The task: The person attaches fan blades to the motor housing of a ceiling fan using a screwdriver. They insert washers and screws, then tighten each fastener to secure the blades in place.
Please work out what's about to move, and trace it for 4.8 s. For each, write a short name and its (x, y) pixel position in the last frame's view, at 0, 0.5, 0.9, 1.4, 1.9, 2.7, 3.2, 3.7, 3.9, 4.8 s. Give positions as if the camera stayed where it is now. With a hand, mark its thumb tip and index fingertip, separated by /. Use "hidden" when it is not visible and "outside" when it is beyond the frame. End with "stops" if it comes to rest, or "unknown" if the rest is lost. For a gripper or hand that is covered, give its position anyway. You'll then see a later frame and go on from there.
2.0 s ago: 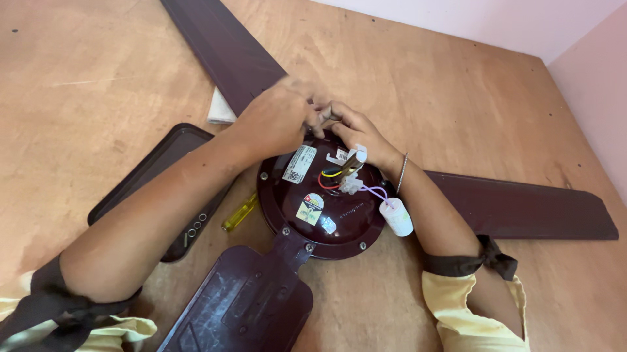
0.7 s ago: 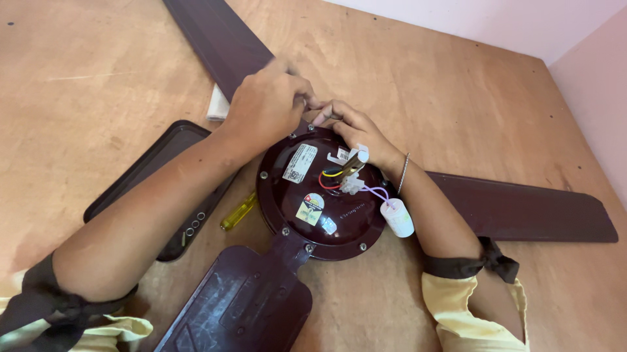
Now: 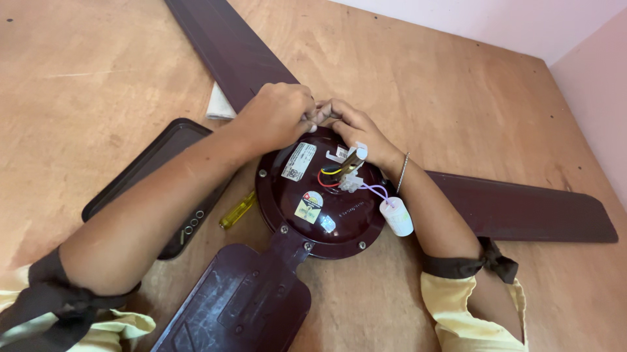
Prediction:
small silver screw: hidden (214, 182) (214, 182) (214, 182) (214, 182) (214, 182) (214, 182) hidden hidden (278, 123)
left hand: (312, 126)/(311, 119) (310, 110)/(305, 101) (319, 111)/(308, 103) (303, 120)/(307, 116) (311, 106)/(304, 94) (331, 110)/(328, 106) (308, 119)/(312, 121) (214, 181)/(230, 168) (205, 199)/(214, 184) (279, 123)/(285, 111)
right hand: (335, 128)/(318, 122) (333, 125)/(318, 120) (335, 126)/(317, 116) (332, 122)/(316, 114) (336, 125)/(319, 120) (335, 108)/(327, 90) (338, 115)/(327, 109) (315, 119)/(305, 122) (314, 119)/(305, 122) (314, 123)/(299, 121)

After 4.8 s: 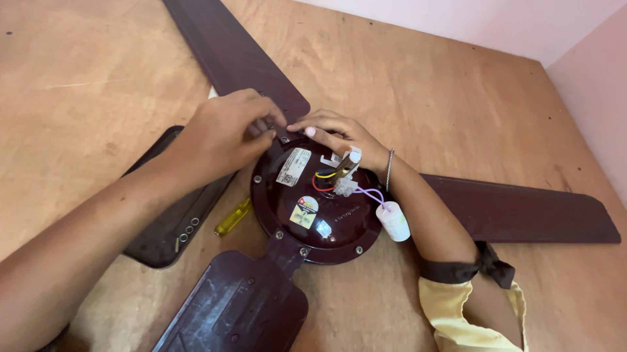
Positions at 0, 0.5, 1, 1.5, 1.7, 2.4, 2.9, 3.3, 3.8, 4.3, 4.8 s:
small silver screw: (271, 134) (285, 138) (283, 138) hidden hidden hidden (284, 144) stops
left hand: (271, 135)/(276, 123) (286, 138)/(289, 124) (284, 137)/(285, 131) (284, 140)/(284, 134) (279, 151)/(291, 138) (287, 140)/(281, 128) (293, 136)/(281, 126) (285, 143)/(280, 136) (288, 137)/(276, 126) (288, 138)/(285, 122) (287, 137)/(283, 127)

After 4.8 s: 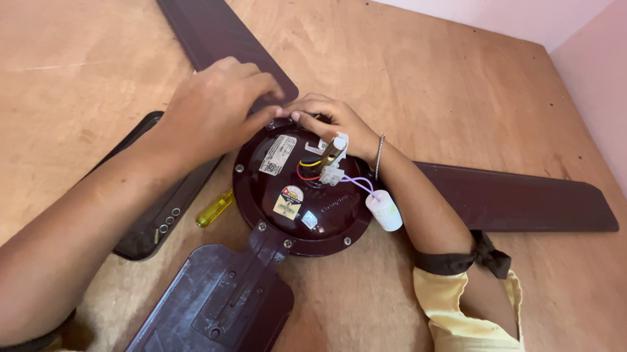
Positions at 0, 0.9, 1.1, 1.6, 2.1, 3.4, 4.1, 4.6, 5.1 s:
left hand: (274, 116)/(270, 105) (269, 123)/(273, 117) (272, 120)/(274, 109) (279, 120)/(272, 111) (275, 122)/(271, 115) (271, 122)/(274, 118) (263, 125)/(260, 115) (269, 127)/(253, 116) (268, 129)/(267, 119)
right hand: (296, 118)/(283, 117) (295, 117)/(281, 116) (296, 117)/(281, 117) (297, 117)/(285, 117) (297, 116)/(284, 115) (298, 118)/(296, 112) (292, 120)/(289, 113) stops

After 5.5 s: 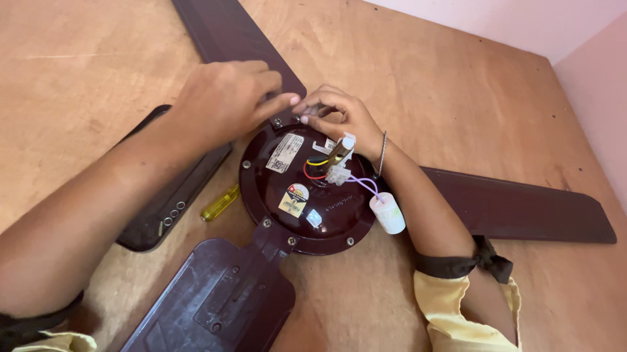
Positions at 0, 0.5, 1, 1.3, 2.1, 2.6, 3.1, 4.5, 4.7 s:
left hand: (288, 107)/(269, 102) (283, 128)/(272, 115) (285, 126)/(266, 110) (274, 120)/(285, 120) (283, 125)/(269, 114) (275, 110)/(271, 103) (278, 125)/(269, 114) (251, 246)/(253, 225) (257, 247)/(259, 228)
right hand: (306, 122)/(298, 112) (304, 122)/(299, 115) (301, 120)/(298, 115) (302, 120)/(299, 115) (302, 119)/(300, 113) (303, 121)/(301, 114) (302, 121)/(299, 116) (333, 290)/(329, 271) (310, 310)/(297, 295)

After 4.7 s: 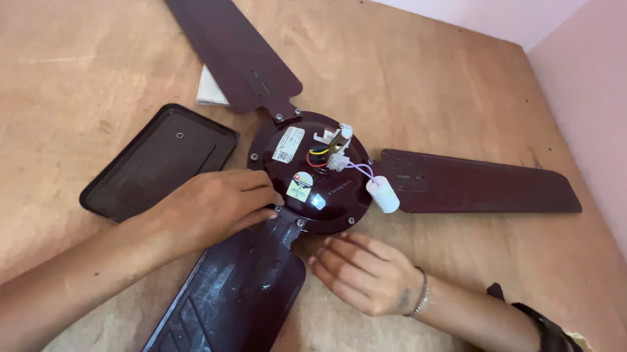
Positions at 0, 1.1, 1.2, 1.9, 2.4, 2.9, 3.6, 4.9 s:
left hand: (273, 219)/(273, 203) (279, 213)/(272, 204) (285, 212)/(270, 204) (286, 211)/(280, 192) (272, 215)/(289, 191) (267, 221)/(293, 199) (266, 217)/(284, 202) (280, 213)/(283, 206)
right hand: (325, 271)/(312, 258) (316, 256)/(299, 255) stops

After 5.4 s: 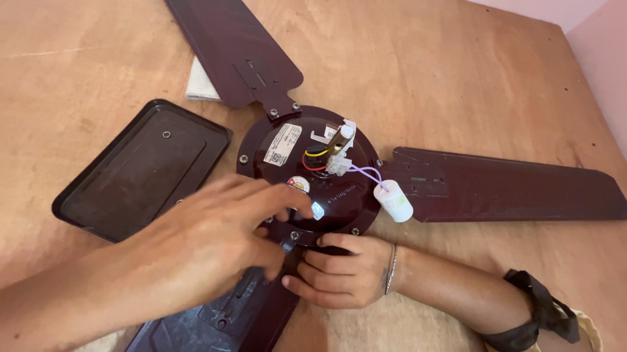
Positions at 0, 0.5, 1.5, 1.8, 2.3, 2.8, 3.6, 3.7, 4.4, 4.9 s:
white cylindrical capacitor: (394, 200) (394, 200) (394, 200) (394, 200) (394, 200) (394, 200) (364, 228) (359, 234) (372, 229) (372, 229)
left hand: (258, 240)/(270, 228) (245, 220)/(260, 205) (256, 240)/(263, 227) (268, 231)/(254, 221) (259, 222)/(264, 206) (248, 243)/(257, 230) (279, 241)/(307, 225) (314, 238)/(338, 224) (380, 152)/(380, 151) (370, 165)/(373, 153)
right hand: (311, 278)/(289, 278) (307, 280)/(287, 280) (310, 281)/(287, 280) (309, 281)/(287, 279) (308, 283)/(287, 281) (308, 280)/(287, 280) (373, 234)/(379, 206) (379, 231)/(381, 211) (393, 161)/(394, 146) (395, 163)/(396, 147)

